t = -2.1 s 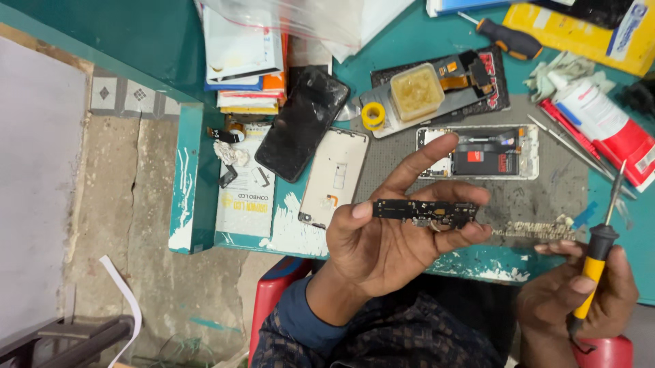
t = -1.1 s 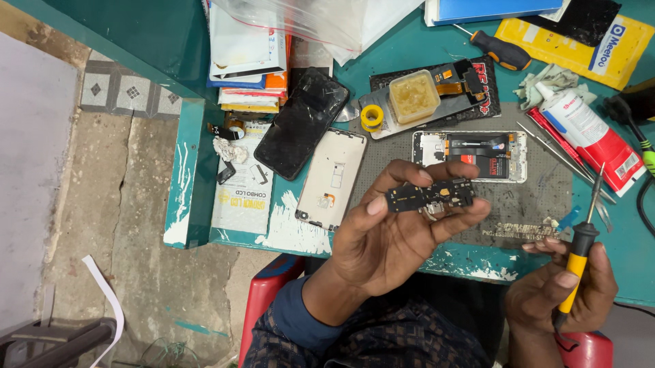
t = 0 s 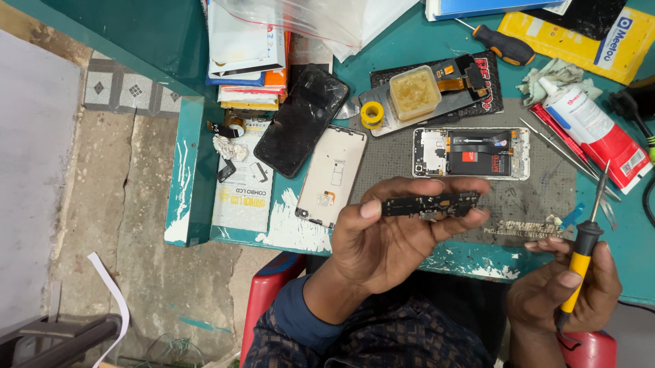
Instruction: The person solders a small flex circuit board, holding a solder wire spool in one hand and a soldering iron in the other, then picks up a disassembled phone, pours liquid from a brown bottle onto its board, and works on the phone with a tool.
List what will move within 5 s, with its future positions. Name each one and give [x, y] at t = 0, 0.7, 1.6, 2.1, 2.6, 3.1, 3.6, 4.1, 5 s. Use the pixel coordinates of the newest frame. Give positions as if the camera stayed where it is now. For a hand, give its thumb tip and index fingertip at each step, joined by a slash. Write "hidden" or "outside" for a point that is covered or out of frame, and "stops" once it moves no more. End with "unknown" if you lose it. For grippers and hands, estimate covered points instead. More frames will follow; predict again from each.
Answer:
small black circuit board: [431, 205] [427, 214] [427, 221] [426, 222] [426, 223] [427, 223] stops
left hand: [374, 203]/[432, 198] [369, 207]/[432, 208] [366, 213]/[431, 217] [368, 213]/[432, 219] [366, 210]/[430, 219] [368, 210]/[431, 219] [368, 211]/[431, 220] [376, 220]/[439, 216] [377, 219]/[441, 217]

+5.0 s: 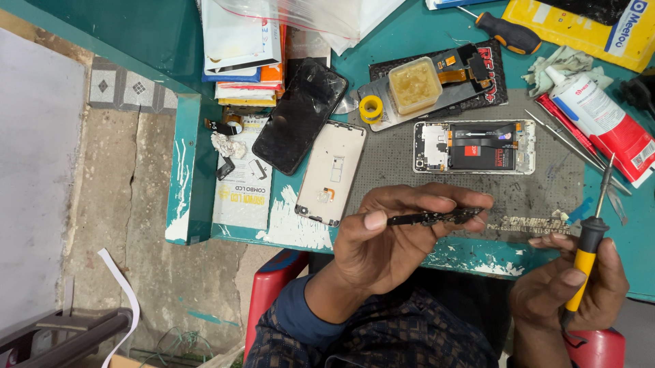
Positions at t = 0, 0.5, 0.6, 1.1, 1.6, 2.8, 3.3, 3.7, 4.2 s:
small black circuit board: [434, 218] [429, 217] [421, 215] [413, 208] [418, 205] [428, 204] [443, 212] [481, 205] [481, 205]
yellow and black soldering iron: [587, 247] [588, 248] [590, 251] outside outside outside stops
left hand: [378, 215]/[445, 213] [375, 214]/[438, 212] [368, 216]/[431, 204] [427, 228]/[424, 180] [431, 227]/[418, 177] [436, 226]/[413, 173] [454, 236]/[451, 180] [467, 213]/[444, 154] [447, 202]/[400, 128]
right hand: [579, 275]/[607, 252] [579, 273]/[612, 249] [577, 277]/[610, 264] outside outside outside outside [635, 245]/[608, 243] [516, 175]/[542, 146]

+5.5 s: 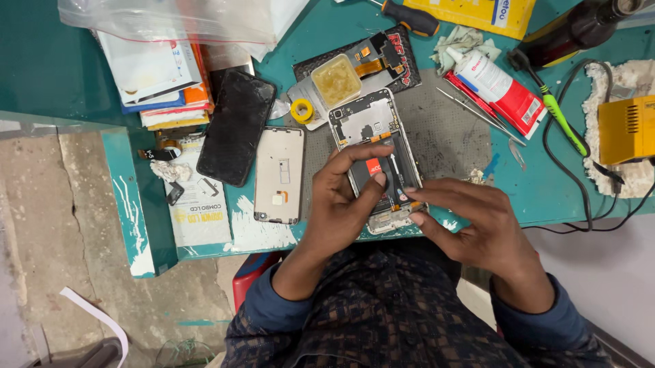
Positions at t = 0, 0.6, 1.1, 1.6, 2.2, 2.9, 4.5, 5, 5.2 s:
disassembled white phone with exposed battery: [377, 162] [379, 178] [386, 190] [379, 202] [375, 206] [397, 222] [382, 222] [357, 225] [356, 224]
dark brown bottle: [573, 31] [573, 31] [573, 31] [577, 40] [583, 53] [545, 124] [621, 116] hidden hidden
left hand: [384, 177]/[386, 149] [405, 213]/[400, 177] [409, 215]/[408, 197] [400, 225]/[399, 203] [396, 229]/[401, 202] [415, 249]/[421, 221] [400, 251]/[406, 224] [373, 247]/[376, 224] [372, 246]/[377, 223]
right hand: [413, 219]/[411, 192] [412, 201]/[415, 191] [416, 204]/[425, 200] [562, 83]/[618, 63] [542, 71]/[612, 37] [506, 159]/[502, 177] [551, 125]/[576, 103] unknown

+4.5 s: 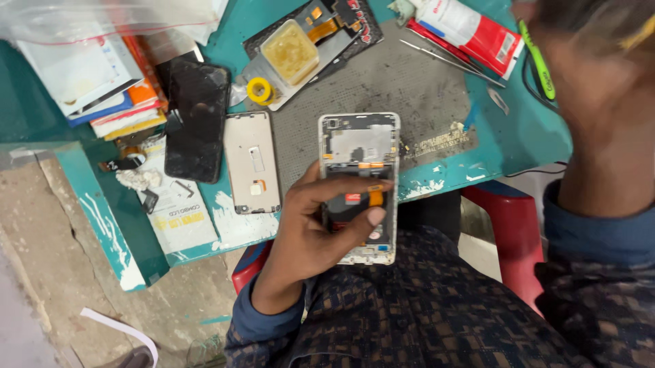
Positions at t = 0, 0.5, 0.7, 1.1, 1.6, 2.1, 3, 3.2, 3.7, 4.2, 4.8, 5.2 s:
disassembled white phone with exposed battery: [358, 189] [337, 197] [336, 196] [339, 194] [338, 195] [346, 186] [346, 191] [351, 186] [362, 190] stops
green and black toothbrush: [531, 49] [531, 49] [531, 49] [531, 49] outside [440, 186] [456, 147] [465, 133] [428, 184] [440, 162] [436, 184] [442, 178]
left hand: [381, 216]/[382, 186] [356, 217]/[355, 192] [355, 216]/[356, 191] [359, 212]/[359, 187] [360, 211]/[361, 183] [362, 209]/[367, 180] [360, 204]/[365, 180] [363, 195]/[370, 176] [374, 209]/[373, 191] [371, 195]/[375, 186] [369, 207]/[376, 189] [368, 205]/[375, 189]

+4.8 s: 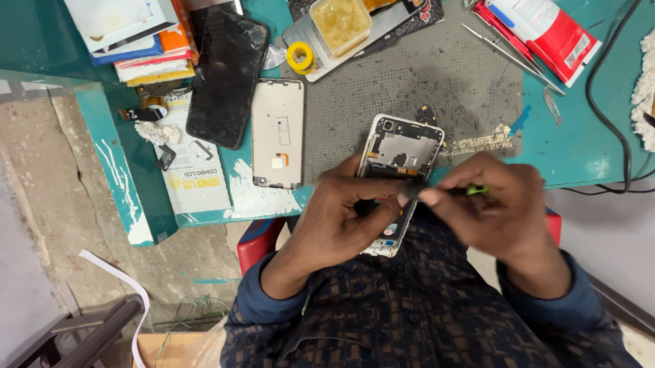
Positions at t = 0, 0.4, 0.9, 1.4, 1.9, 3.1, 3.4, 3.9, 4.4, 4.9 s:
disassembled white phone with exposed battery: [395, 185] [391, 183] [403, 192] [403, 194] [406, 196] [392, 184] [402, 184] [402, 188] [407, 193] [380, 189]
green and black toothbrush: [479, 190] [484, 184] [477, 187] [485, 188] [489, 190] [511, 187] [504, 191] [481, 187] [482, 192] [550, 131]
left hand: [399, 203]/[411, 185] [400, 201]/[411, 185] [398, 215]/[407, 204] [405, 214]/[413, 201] [408, 217]/[419, 199] [403, 201]/[413, 182] [405, 202]/[415, 184] [404, 209]/[416, 189] [404, 214]/[415, 195] [393, 197]/[399, 185]
right hand: [427, 189]/[449, 183] [431, 189]/[453, 189] [428, 203]/[455, 196] [435, 203]/[463, 198] [437, 209]/[467, 203] [442, 200]/[472, 194] [439, 207]/[465, 198] [426, 205]/[453, 195] [428, 211]/[455, 199] [507, 107]/[524, 112]

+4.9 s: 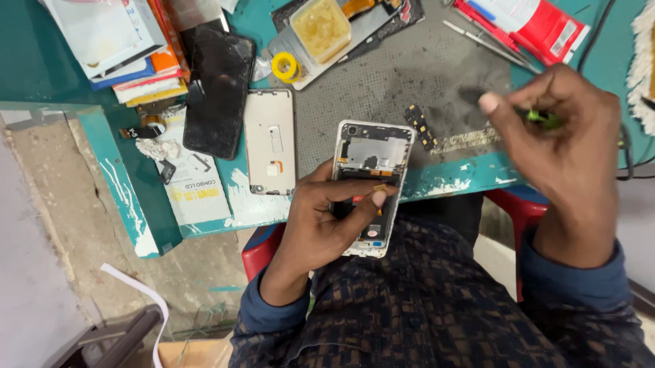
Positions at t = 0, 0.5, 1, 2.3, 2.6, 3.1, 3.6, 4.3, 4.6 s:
disassembled white phone with exposed battery: [368, 189] [339, 181] [328, 183] [305, 181] [301, 184] [319, 169] [343, 160] [337, 83] [334, 94]
green and black toothbrush: [542, 120] [501, 56] stops
left hand: [382, 197]/[387, 185] [351, 175]/[358, 167] [342, 176]/[347, 171] [316, 183]/[320, 174] [315, 187]/[317, 178] [331, 181]/[334, 170] [353, 177]/[360, 164] [351, 97]/[360, 88] [345, 107]/[352, 99]
right hand: [493, 99]/[511, 103] [535, 1]/outside outside outside outside outside outside outside outside

